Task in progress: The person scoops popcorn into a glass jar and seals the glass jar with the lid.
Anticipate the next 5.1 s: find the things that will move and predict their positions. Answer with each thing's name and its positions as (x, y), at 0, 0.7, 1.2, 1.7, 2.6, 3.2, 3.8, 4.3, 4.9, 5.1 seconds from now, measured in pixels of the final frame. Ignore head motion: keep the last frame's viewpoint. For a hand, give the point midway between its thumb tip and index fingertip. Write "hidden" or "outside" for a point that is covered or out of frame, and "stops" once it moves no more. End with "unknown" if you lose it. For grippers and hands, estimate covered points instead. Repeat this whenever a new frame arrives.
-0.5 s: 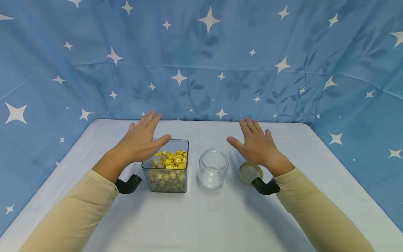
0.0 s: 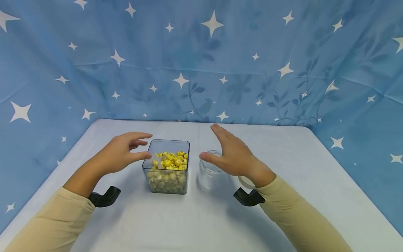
translucent plastic scoop: (157, 160) (157, 160) (160, 160) (162, 160) (160, 160) (160, 158) (158, 156) (156, 152) (154, 147) (153, 146)
left hand: (155, 146) (152, 152) (158, 153) (158, 152) (149, 146) (143, 144) (139, 143) (135, 142) (131, 138) (130, 137)
right hand: (209, 141) (183, 157) (182, 157) (183, 154) stops

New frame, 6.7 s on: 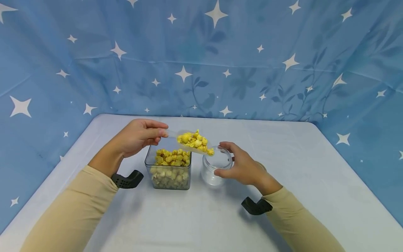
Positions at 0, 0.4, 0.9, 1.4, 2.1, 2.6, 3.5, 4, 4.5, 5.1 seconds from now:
translucent plastic scoop: (188, 141) (196, 144) (198, 143) (198, 142) (198, 142) (189, 136) (149, 136) (147, 136) (154, 137) (162, 148)
left hand: (167, 130) (176, 130) (182, 129) (182, 126) (182, 126) (171, 123) (131, 121) (139, 118) (151, 122) (161, 135)
right hand: (220, 157) (220, 157) (220, 157) (220, 157) (221, 157) (221, 157) (190, 146) unknown

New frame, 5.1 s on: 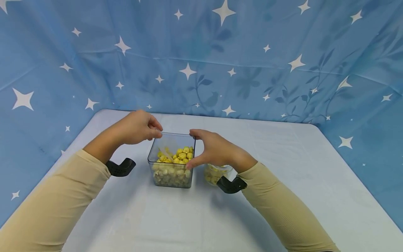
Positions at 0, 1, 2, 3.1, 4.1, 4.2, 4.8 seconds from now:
translucent plastic scoop: (166, 146) (166, 149) (168, 148) (166, 147) (173, 133) (177, 133) (194, 139)
left hand: (165, 133) (163, 135) (155, 133) (149, 135) (153, 122) (156, 122) (174, 125)

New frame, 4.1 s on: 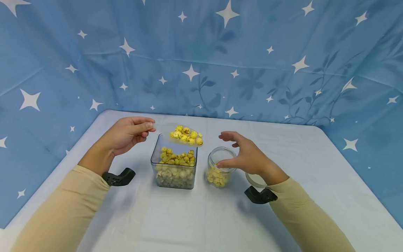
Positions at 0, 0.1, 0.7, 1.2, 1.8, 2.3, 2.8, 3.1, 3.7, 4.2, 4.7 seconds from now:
translucent plastic scoop: (176, 134) (180, 134) (196, 140) (201, 140) (204, 142) (204, 141) (205, 141) (204, 141) (208, 142) (211, 143) (211, 144)
left hand: (156, 123) (159, 123) (177, 126) (186, 127) (190, 126) (190, 126) (191, 126) (190, 126) (199, 127) (205, 127) (204, 128)
right hand: (221, 149) (222, 151) (224, 157) stops

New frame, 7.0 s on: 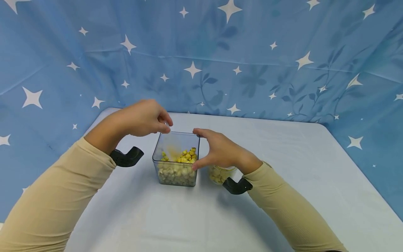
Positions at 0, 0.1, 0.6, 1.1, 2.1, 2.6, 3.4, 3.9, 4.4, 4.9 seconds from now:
translucent plastic scoop: (172, 146) (172, 146) (173, 151) (172, 155) (174, 156) (178, 155) (172, 152) (170, 149) stops
left hand: (173, 129) (173, 129) (173, 136) (168, 144) (169, 144) (172, 144) (163, 137) (160, 134) (161, 134) (158, 132)

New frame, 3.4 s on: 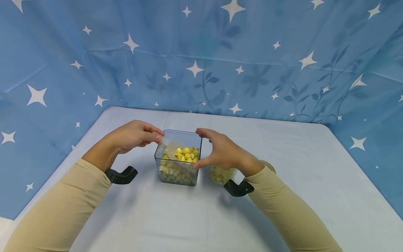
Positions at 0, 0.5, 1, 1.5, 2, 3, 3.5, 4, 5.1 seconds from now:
translucent plastic scoop: (174, 151) (172, 148) (174, 148) (172, 146) (173, 147) (176, 133) (198, 131) (206, 136) (208, 136)
left hand: (165, 136) (162, 133) (163, 133) (160, 130) (161, 131) (160, 119) (180, 117) (191, 120) (192, 120)
right hand: (197, 148) (197, 148) (197, 148) (197, 147) (197, 147) (216, 144) (229, 155) stops

